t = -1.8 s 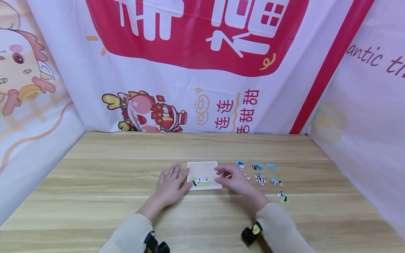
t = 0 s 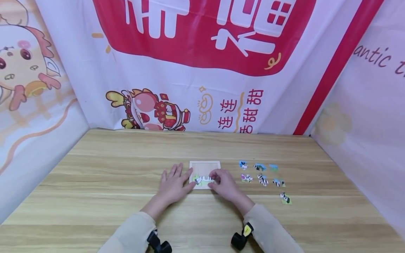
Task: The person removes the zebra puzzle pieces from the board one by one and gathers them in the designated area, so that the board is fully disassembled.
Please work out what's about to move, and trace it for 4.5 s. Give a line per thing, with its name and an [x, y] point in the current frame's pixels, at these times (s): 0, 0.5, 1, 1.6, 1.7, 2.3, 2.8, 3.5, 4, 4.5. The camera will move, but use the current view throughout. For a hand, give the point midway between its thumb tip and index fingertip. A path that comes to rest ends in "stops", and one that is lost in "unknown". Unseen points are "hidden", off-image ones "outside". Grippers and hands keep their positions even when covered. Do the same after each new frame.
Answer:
zebra legs puzzle piece with green edge: [206, 180] [207, 180] [207, 180] [214, 177] [218, 178] [238, 178] [264, 182] [271, 192] [270, 195] [269, 195]
right hand: [206, 181] [205, 181] [206, 180] [214, 178] [217, 177] [238, 176] [263, 182] [272, 192] [269, 194] [267, 194]

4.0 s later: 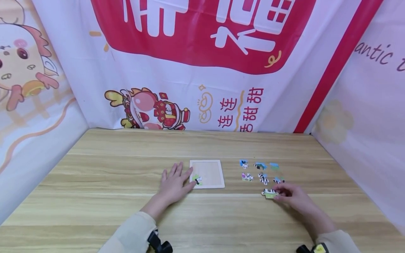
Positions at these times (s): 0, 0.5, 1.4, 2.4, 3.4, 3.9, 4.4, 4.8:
right hand: [269, 193] [268, 193] [269, 187] [239, 166] [202, 172] [198, 179] stops

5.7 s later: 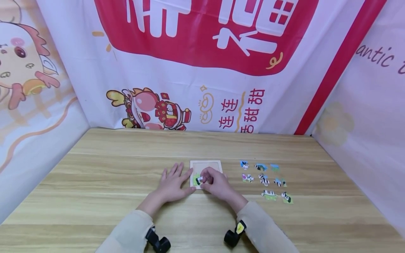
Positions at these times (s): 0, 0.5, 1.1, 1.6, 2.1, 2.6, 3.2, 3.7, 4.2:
green corner puzzle piece with zebra hoof: [198, 180] [198, 180] [198, 180] [200, 176] [219, 173] [245, 176] [251, 188] [250, 192] hidden
right hand: [198, 181] [197, 181] [197, 180] [199, 176] [219, 172] [244, 175] [251, 189] [249, 192] unknown

